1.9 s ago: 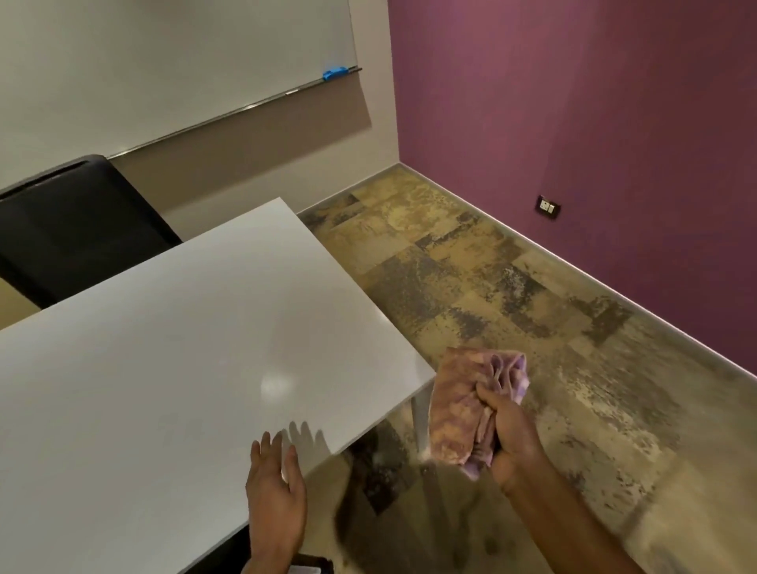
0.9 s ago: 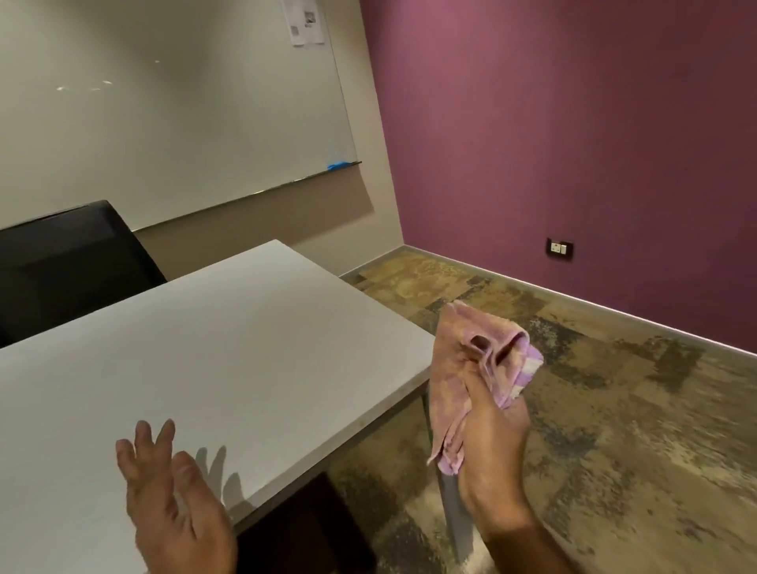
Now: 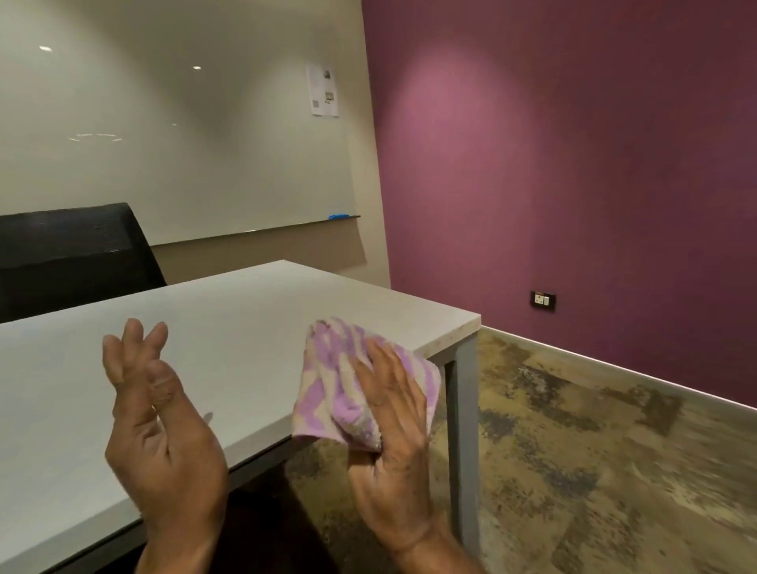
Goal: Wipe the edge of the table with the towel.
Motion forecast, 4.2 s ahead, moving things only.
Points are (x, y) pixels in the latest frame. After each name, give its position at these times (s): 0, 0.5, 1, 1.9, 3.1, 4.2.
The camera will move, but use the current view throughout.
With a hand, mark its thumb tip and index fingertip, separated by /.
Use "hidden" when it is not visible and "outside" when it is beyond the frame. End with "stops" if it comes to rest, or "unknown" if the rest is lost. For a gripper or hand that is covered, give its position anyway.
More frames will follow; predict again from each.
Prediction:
purple and white striped towel: (355, 385) (301, 434) (319, 437) (363, 402) (417, 363) (474, 317)
right hand: (341, 408)/(359, 349) (286, 435)/(286, 407) (318, 477)/(285, 436) (355, 447)/(333, 390) (407, 376)/(426, 341) (476, 353)/(483, 310)

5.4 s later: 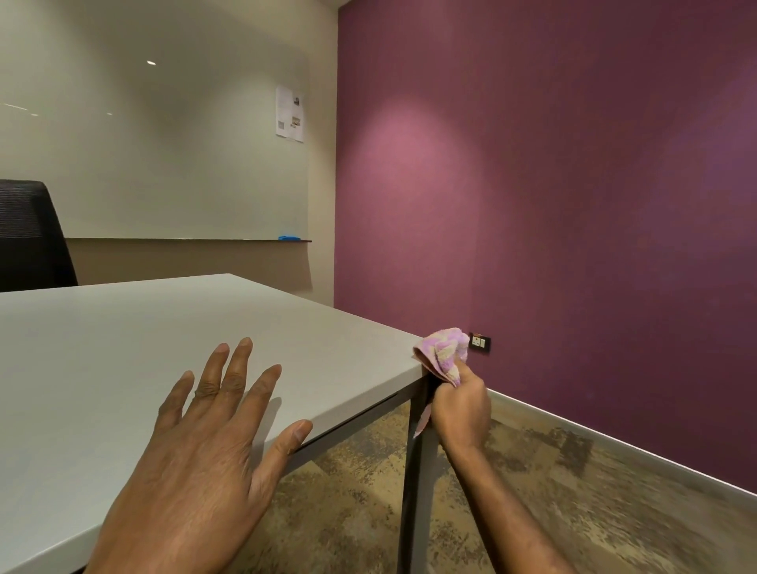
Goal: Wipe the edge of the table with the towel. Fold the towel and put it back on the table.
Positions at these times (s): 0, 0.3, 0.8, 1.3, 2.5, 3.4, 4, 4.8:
purple and white striped towel: (444, 354) (426, 359) (381, 382) (335, 411) (436, 340) (392, 237) (450, 91) (443, 102)
left hand: (301, 424)/(285, 348) (297, 420)/(284, 343) (286, 399)/(263, 326) (267, 396)/(242, 319) (287, 397)/(264, 344) (391, 209)/(371, 229) (423, 59)/(408, 95) (418, 64)/(406, 92)
right hand: (453, 390)/(451, 353) (434, 398)/(440, 354) (385, 428)/(385, 362) (336, 466)/(330, 374) (440, 356)/(437, 316) (380, 272)/(378, 225) (513, 80)/(512, 155) (475, 96)/(449, 139)

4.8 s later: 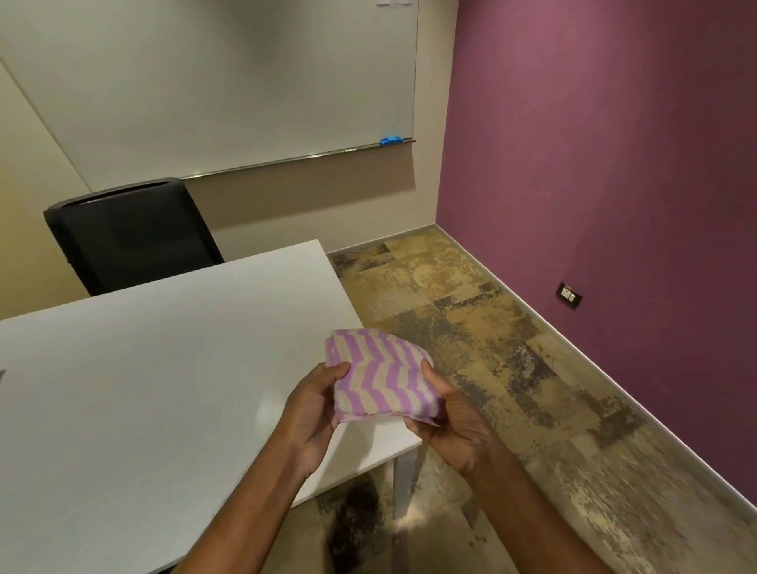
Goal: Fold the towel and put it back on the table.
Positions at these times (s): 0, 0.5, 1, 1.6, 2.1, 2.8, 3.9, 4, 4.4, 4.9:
purple and white striped towel: (382, 375) (367, 320) (374, 287) (373, 277) (325, 269) (297, 252) (125, 301) (114, 305) (81, 335) (64, 369)
left hand: (351, 368)/(354, 358) (337, 319)/(342, 315) (360, 294)/(348, 297) (368, 290)/(352, 301) (328, 286)/(314, 294) (309, 266)/(295, 276) (147, 317)/(117, 323) (134, 320)/(106, 330) (100, 347)/(74, 358) (74, 380)/(54, 394)
right hand: (414, 371)/(401, 373) (387, 308)/(389, 302) (387, 270)/(384, 267) (380, 254)/(370, 254) (325, 248)/(319, 245) (293, 239)/(285, 236) (145, 287)/(120, 281) (132, 291)/(107, 286) (95, 318)/(72, 316) (80, 350)/(64, 352)

